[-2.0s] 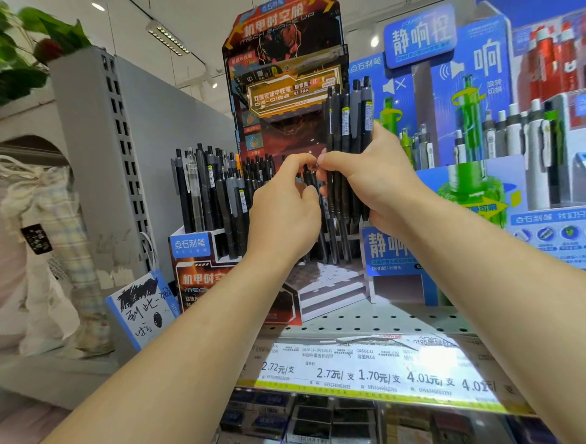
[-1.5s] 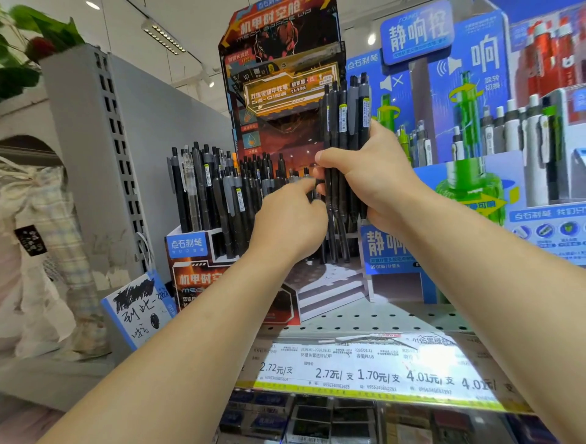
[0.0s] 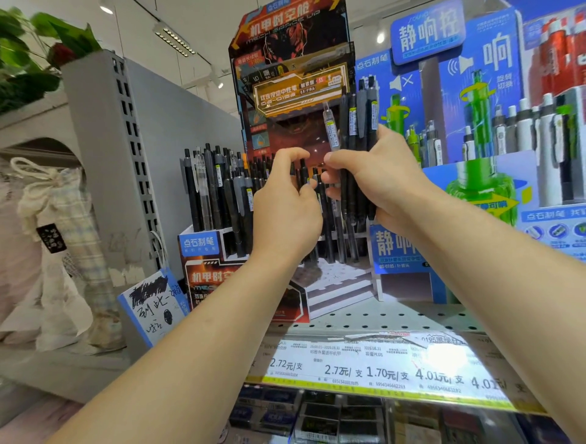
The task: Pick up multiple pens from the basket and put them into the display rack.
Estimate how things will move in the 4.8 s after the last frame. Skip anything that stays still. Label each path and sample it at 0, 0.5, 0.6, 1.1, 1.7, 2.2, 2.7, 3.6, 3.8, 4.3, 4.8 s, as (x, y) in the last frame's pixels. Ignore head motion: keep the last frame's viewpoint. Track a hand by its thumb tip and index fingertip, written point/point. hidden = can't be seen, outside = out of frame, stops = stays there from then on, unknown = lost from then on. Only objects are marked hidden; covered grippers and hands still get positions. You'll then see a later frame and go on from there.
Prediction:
bunch of black and clear pens: (358, 146) (357, 147) (359, 146) (347, 155) (333, 160) (364, 117) (379, 96) (442, 58) (402, 77) (370, 123) (364, 128)
black pen: (307, 197) (318, 201) (321, 204) hidden hidden hidden hidden hidden hidden hidden hidden
clear pen: (340, 174) (338, 174) (340, 173) (323, 173) (307, 182) (334, 211) (346, 223) stops
black pen: hidden hidden hidden hidden hidden hidden hidden (311, 184) (308, 187) (308, 190) (327, 215)
left hand: (305, 178)/(310, 152) (325, 182)/(318, 161) (332, 182)/(312, 167) (307, 155)/(292, 127) (296, 159)/(293, 136) (328, 179)/(322, 153) (336, 202)/(353, 165) (318, 175)/(319, 192) (314, 179)/(306, 149) (308, 185)/(285, 138) (331, 198)/(322, 162)
right hand: (326, 156)/(336, 140) (324, 155)/(337, 140) (325, 154)/(340, 140) (313, 167)/(315, 148) (304, 173)/(302, 146) (339, 121)/(365, 86) (345, 94)/(377, 66) (400, 42)/(388, 79) (357, 80)/(366, 92) (338, 128)/(362, 107) (334, 135)/(366, 105)

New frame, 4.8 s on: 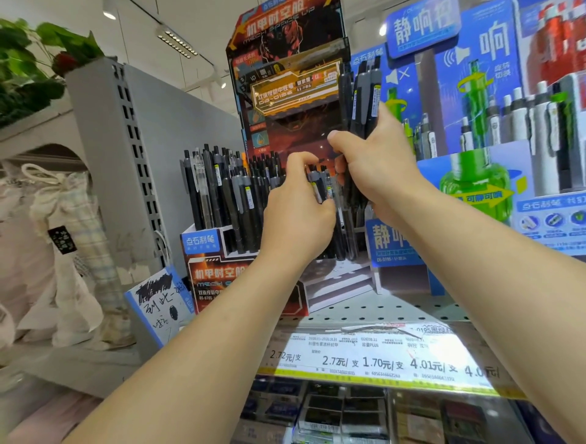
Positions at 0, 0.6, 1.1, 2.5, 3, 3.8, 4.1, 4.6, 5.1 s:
bunch of black and clear pens: (360, 124) (354, 139) (334, 149) (341, 155) (340, 149) (322, 163) (320, 166) (334, 153) (353, 142)
black pen: hidden hidden (314, 170) (294, 216) (296, 217) hidden hidden hidden hidden
black pen: hidden hidden hidden hidden hidden (298, 164) (299, 169) (274, 164) (293, 204)
left hand: (329, 194)/(319, 159) (326, 193)/(336, 159) (295, 152)/(276, 128) (288, 181)/(288, 158) (292, 183)/(291, 154) (274, 128)/(282, 135) (287, 137)/(284, 139) (245, 137)/(244, 132) (287, 183)/(274, 145)
right hand: (330, 131)/(362, 101) (329, 144)/(341, 136) (303, 164)/(302, 157) (312, 151)/(312, 142) (312, 150)/(314, 142) (290, 179)/(293, 177) (286, 182)/(287, 175) (307, 172)/(309, 173) (328, 139)/(328, 136)

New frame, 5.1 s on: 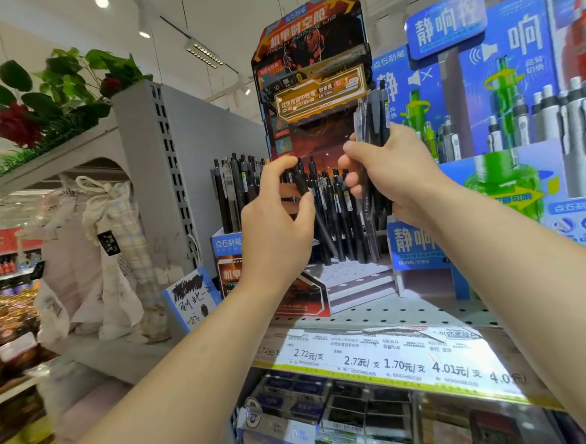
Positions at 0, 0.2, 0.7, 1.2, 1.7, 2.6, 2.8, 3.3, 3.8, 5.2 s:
bunch of black and clear pens: (374, 146) (378, 143) (377, 144) (373, 149) (339, 171) (387, 139) (388, 138) (389, 146) (382, 150) (331, 180)
black pen: (314, 209) (322, 220) (335, 218) hidden hidden hidden hidden hidden hidden hidden
clear pen: hidden hidden hidden (351, 165) (318, 197) (318, 213) (322, 216) (333, 219) (341, 218) hidden
left hand: (309, 189)/(296, 153) (319, 198)/(310, 169) (324, 209)/(329, 160) (329, 206)/(305, 153) (288, 157)/(282, 139) (320, 188)/(310, 159) (325, 188)/(315, 162) (327, 181)/(319, 157) (333, 191)/(333, 154) (289, 174)/(267, 151)
right hand: (348, 144)/(349, 142) (352, 143)/(355, 139) (347, 144)/(349, 141) (337, 151)/(343, 149) (310, 196)/(312, 191) (352, 146)/(345, 139) (350, 142)/(345, 137) (358, 144)/(363, 137) (351, 151)/(344, 144) (298, 189)/(306, 208)

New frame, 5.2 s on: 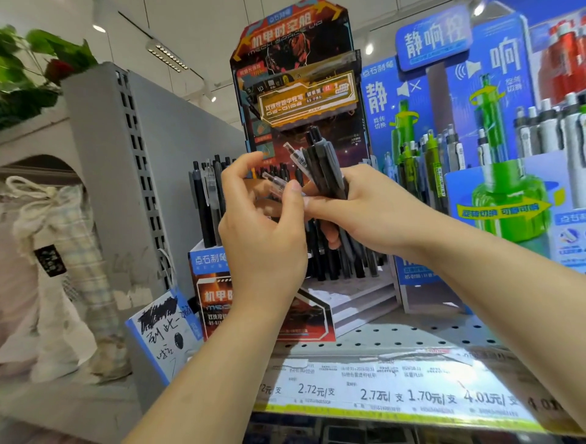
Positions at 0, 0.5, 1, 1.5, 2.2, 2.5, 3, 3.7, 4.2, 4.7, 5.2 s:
bunch of black and clear pens: (333, 188) (397, 134) (386, 148) (378, 154) (353, 169) (341, 179) (355, 169) (381, 149) (379, 150) (379, 150) (349, 167)
clear pen: (298, 194) (318, 219) (345, 232) (360, 230) hidden hidden hidden hidden hidden hidden hidden
clear pen: (316, 183) hidden hidden hidden (332, 173) (317, 187) (317, 189) (340, 226) (348, 231) (353, 234) hidden
left hand: (288, 179)/(265, 152) (296, 185)/(269, 154) (331, 195)/(315, 179) (346, 221)/(361, 175) (315, 178)/(316, 162) (294, 166)/(286, 144) (302, 175)/(285, 151) (333, 190)/(321, 156) (337, 198)/(338, 169) (346, 226)/(345, 170) (301, 182)/(283, 140)
right hand: (297, 197)/(305, 219) (366, 128)/(360, 120) (361, 142)/(376, 123) (352, 148)/(350, 130) (321, 162)/(321, 182) (307, 178)/(292, 185) (322, 158)/(307, 174) (355, 135)/(352, 139) (349, 137)/(345, 143) (348, 134)/(364, 119) (318, 156)/(332, 185)

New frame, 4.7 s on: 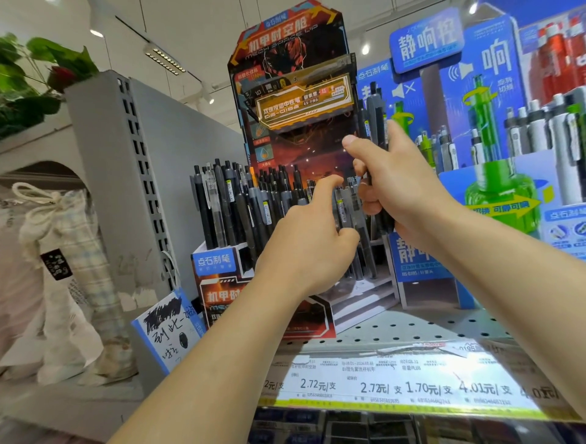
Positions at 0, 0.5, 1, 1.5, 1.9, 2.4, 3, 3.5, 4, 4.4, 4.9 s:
bunch of black and clear pens: (375, 151) (346, 168) (326, 191) (371, 146) (367, 155) (372, 156) (366, 160) (367, 150) (342, 174) (337, 187) hidden
black pen: hidden hidden (300, 197) (317, 227) (324, 235) (338, 230) (346, 228) (344, 228) hidden hidden hidden
black pen: hidden hidden hidden hidden hidden hidden hidden hidden (332, 179) (328, 187) (285, 177)
left hand: (344, 226)/(342, 171) (300, 183)/(281, 144) (290, 177)/(281, 173) (294, 183)/(277, 168) (320, 190)/(307, 183) (331, 223)/(333, 169) (340, 231)/(328, 169) (344, 218)/(327, 166) (313, 156)/(324, 151) (312, 159)/(310, 148) (244, 147)/(239, 144)
right hand: (344, 136)/(360, 121) (315, 158)/(329, 186) (298, 197)/(316, 218) (341, 136)/(329, 155) (335, 151)/(330, 145) (357, 157)/(339, 141) (346, 162)/(331, 153) (358, 149)/(327, 148) (334, 189)/(337, 193) (331, 200)/(337, 200) (330, 194)/(301, 204)

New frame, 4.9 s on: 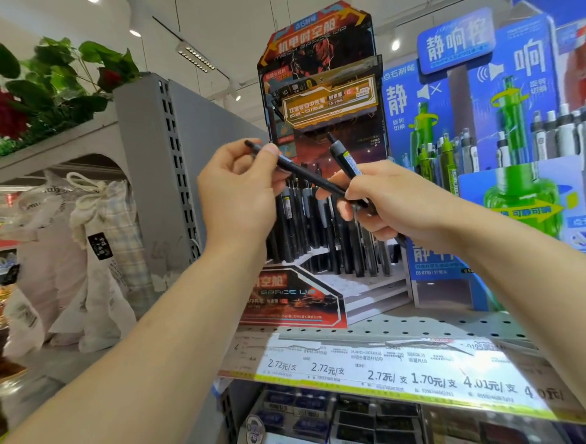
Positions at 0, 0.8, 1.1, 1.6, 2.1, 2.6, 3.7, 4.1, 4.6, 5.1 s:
black pen: (307, 174) (319, 224) (325, 231) (321, 233) (323, 230) (330, 229) hidden hidden hidden hidden
black pen: (363, 188) (376, 178) (377, 177) (374, 175) (373, 177) (375, 175) (324, 174) (314, 189) (307, 201) (335, 232)
left hand: (269, 145)/(265, 142) (317, 188)/(309, 162) (331, 197)/(321, 177) (319, 197)/(312, 181) (323, 190)/(313, 175) (330, 212)/(326, 182) (317, 154)/(305, 128) (298, 156)/(275, 142) (294, 160)/(273, 144) (337, 197)/(329, 180)
right hand: (349, 192)/(320, 200) (344, 191)/(330, 173) (342, 190)/(331, 172) (342, 189)/(333, 173) (342, 188)/(333, 175) (341, 188)/(334, 172) (325, 187)/(317, 162) (334, 213)/(327, 166) (348, 205)/(334, 174) (351, 191)/(335, 173)

